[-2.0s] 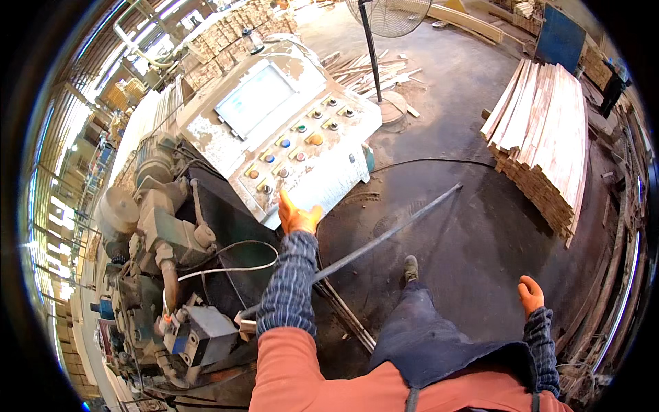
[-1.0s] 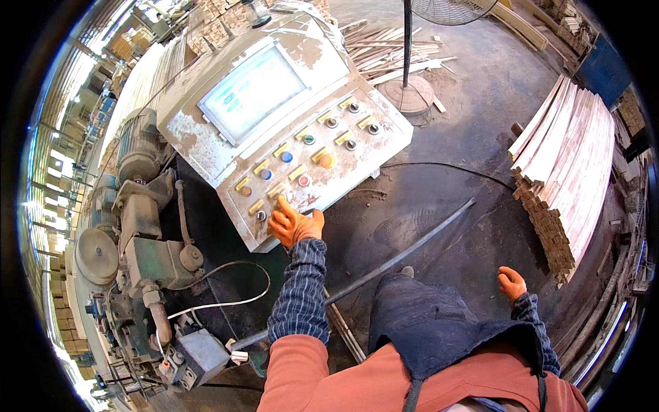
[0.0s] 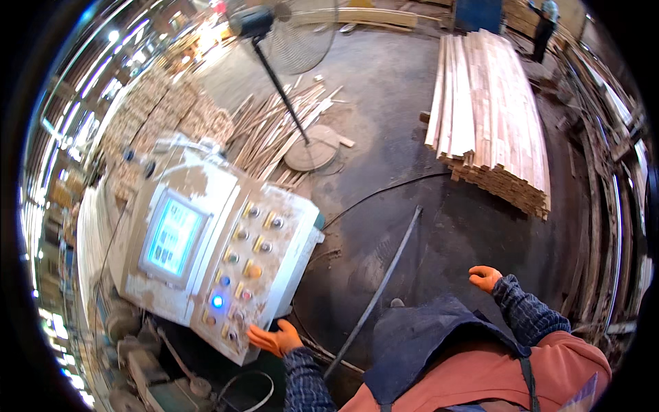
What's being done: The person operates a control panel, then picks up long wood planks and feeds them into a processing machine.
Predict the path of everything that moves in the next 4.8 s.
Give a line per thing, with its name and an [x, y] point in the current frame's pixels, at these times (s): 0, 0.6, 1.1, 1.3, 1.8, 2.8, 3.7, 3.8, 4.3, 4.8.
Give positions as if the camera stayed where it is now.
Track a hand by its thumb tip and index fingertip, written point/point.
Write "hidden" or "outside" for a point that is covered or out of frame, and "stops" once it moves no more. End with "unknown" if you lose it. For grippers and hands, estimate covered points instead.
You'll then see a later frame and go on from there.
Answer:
left hand: [275, 323]/[249, 326] [368, 236]/[345, 232] [390, 206]/[373, 214] [380, 186]/[365, 195] [376, 98]/[374, 101] [372, 65]/[373, 64] [415, 24]/[411, 27] [417, 23]/[413, 26] [416, 40]/[416, 39] [421, 35]/[422, 36]
right hand: [471, 278]/[471, 273] [499, 259]/[498, 261] [524, 184]/[524, 187] [505, 165]/[505, 169] [452, 108]/[454, 115] [472, 82]/[472, 86] [455, 60]/[454, 59] [457, 57]/[456, 60] [475, 51]/[474, 55] [458, 48]/[458, 52]

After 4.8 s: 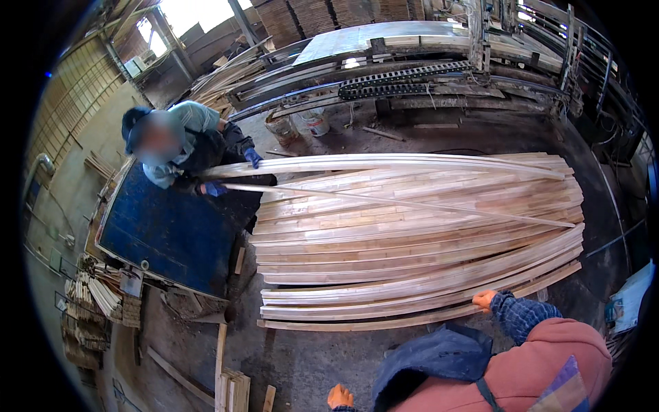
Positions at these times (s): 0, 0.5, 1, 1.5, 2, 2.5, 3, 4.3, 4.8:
left hand: [351, 389]/[343, 386] [363, 389]/[360, 389] [369, 387]/[365, 388] [361, 385]/[360, 385] [366, 376]/[357, 373] [371, 384]/[365, 385] [369, 407]/[374, 402] outside outside
right hand: [470, 303]/[470, 303] [481, 301]/[482, 304] [477, 292]/[476, 295] [471, 294]/[469, 294] [480, 293]/[479, 297] [473, 288]/[470, 289] [460, 277]/[463, 278] [276, 331]/[279, 331] [210, 338]/[217, 336]

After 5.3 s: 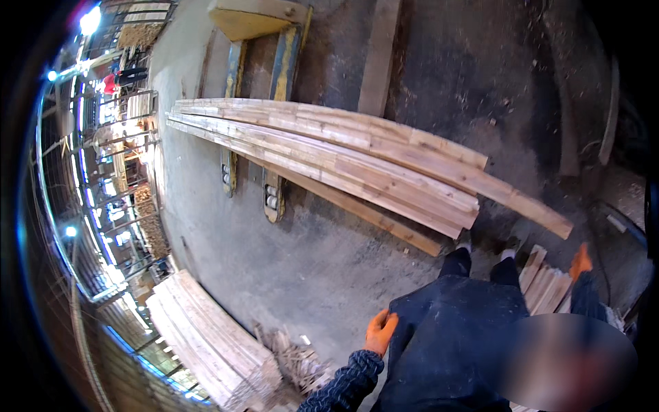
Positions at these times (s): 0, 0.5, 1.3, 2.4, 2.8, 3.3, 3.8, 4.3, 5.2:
first bundle of long pale planks: [293, 153] [293, 153] [293, 153] [301, 155] [246, 160] [229, 156] [180, 126] [259, 64] [357, 51]
single long knotty plank: [345, 134] [367, 134] [309, 93] stops
left hand: [394, 317]/[384, 310] [415, 319]/[406, 312] [441, 290]/[434, 287] [397, 204]/[404, 192] [362, 238]/[377, 216] [427, 291]/[436, 264] [615, 331]/[567, 308] unknown
right hand: [579, 247]/[572, 246] [558, 220]/[558, 215] [486, 205]/[487, 197] [486, 225]/[476, 227] [530, 207]/[522, 208] outside/[496, 22] [249, 41]/[290, 64] [174, 68]/[199, 93] [143, 44]/[111, 66]

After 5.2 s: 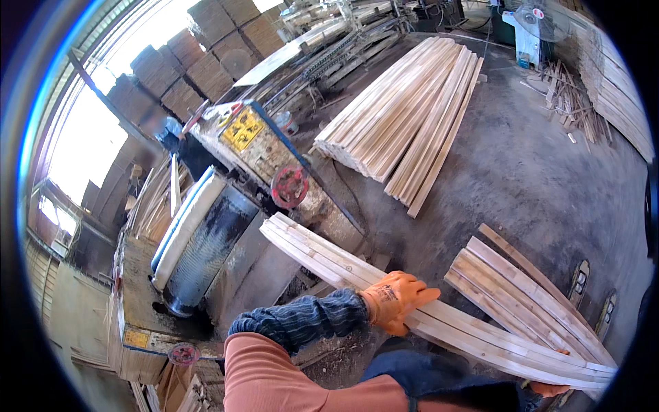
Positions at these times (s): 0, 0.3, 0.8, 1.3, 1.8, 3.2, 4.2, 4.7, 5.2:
first bundle of long pale planks: [489, 343] [457, 354] [418, 382] [384, 388] [356, 376] [305, 366] [248, 318] [220, 289] [232, 282]
left hand: [405, 325]/[438, 291] [363, 328]/[386, 294] [298, 334]/[307, 310] [277, 327]/[282, 306] [285, 331]/[299, 308] [303, 346]/[310, 325] [305, 354]/[316, 337] [321, 363]/[329, 343] [274, 306]/[281, 287]
right hand: [556, 358]/[570, 354] [564, 366]/[576, 360] outside/[547, 389] [506, 411]/[513, 405] [424, 411]/[436, 389] [331, 379]/[330, 356] [364, 410]/[366, 389] [329, 378]/[335, 351] [350, 382]/[372, 365]

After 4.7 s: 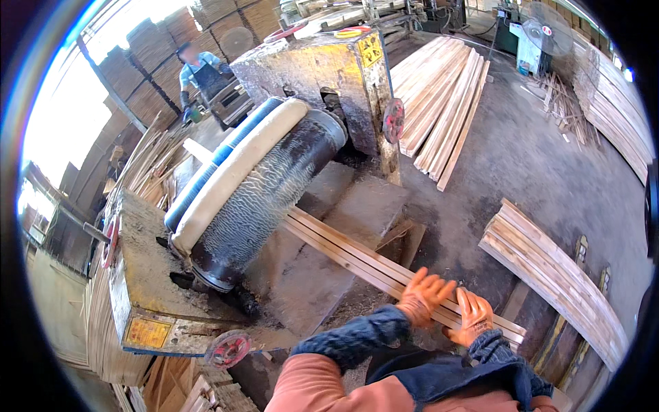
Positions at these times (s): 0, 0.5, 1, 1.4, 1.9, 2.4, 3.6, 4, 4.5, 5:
first bundle of long pale planks: [314, 233] [339, 217] [343, 208] hidden hidden hidden hidden hidden hidden hidden
second bundle of long pale planks: [553, 291] [553, 291] [553, 291] [553, 291] [553, 291] [537, 290] [564, 311] [555, 321] [508, 325] [472, 314]
left hand: [434, 316]/[455, 282] [362, 261]/[376, 233] [413, 253]/[419, 239] [459, 278]/[454, 271] [486, 234]/[479, 233] [492, 231]/[483, 231] [537, 267]/[521, 265] [511, 272]/[509, 249] [490, 288]/[505, 257] [359, 263]/[376, 237]
right hand: [450, 329]/[464, 289] [480, 321]/[496, 295] [520, 339]/[530, 336] [549, 310]/[550, 313] [536, 271]/[531, 280] [528, 267]/[523, 271] [560, 307]/[549, 297] [581, 328]/[573, 321] [605, 329]/[600, 319] [573, 340]/[570, 323]

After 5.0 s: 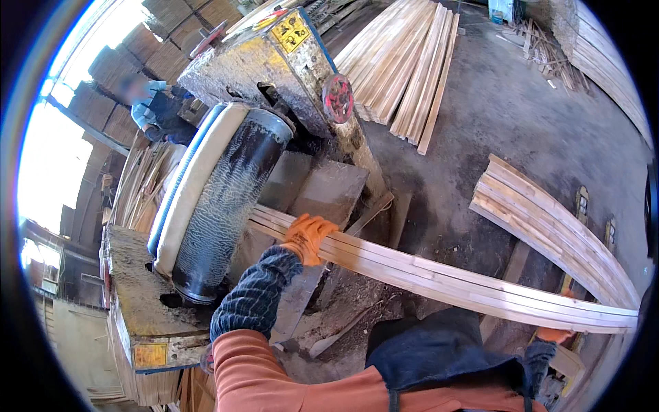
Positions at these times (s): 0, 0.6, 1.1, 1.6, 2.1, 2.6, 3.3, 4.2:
second bundle of long pale planks: [463, 288] [480, 302] [443, 299] [460, 307] [408, 286] [374, 272] [378, 252] hidden
left hand: [325, 256]/[337, 227] [435, 308]/[453, 276] [372, 292]/[390, 259] [370, 289]/[389, 260] [439, 318]/[460, 285] [389, 299]/[414, 262] [405, 296]/[414, 277] [478, 174]/[472, 170]
right hand: [575, 314]/[571, 296] [477, 341]/[483, 323] [470, 333]/[478, 290] [479, 331]/[495, 295] [457, 317]/[469, 281] [510, 337]/[524, 299] [549, 326]/[560, 321] [535, 202]/[530, 209]

